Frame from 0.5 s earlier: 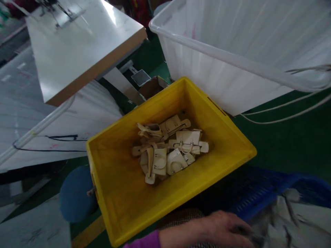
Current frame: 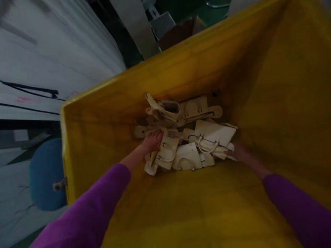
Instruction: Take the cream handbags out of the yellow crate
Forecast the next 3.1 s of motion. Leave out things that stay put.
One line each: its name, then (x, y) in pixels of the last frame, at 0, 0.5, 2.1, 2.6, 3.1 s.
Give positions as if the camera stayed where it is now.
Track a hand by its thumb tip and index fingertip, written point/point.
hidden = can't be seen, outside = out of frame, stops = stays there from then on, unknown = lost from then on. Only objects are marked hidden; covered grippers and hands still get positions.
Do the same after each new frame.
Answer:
left hand: (163, 150)/(166, 136) (172, 148)/(178, 136) unknown
right hand: (222, 146)/(225, 147) (221, 138)/(221, 138) unknown

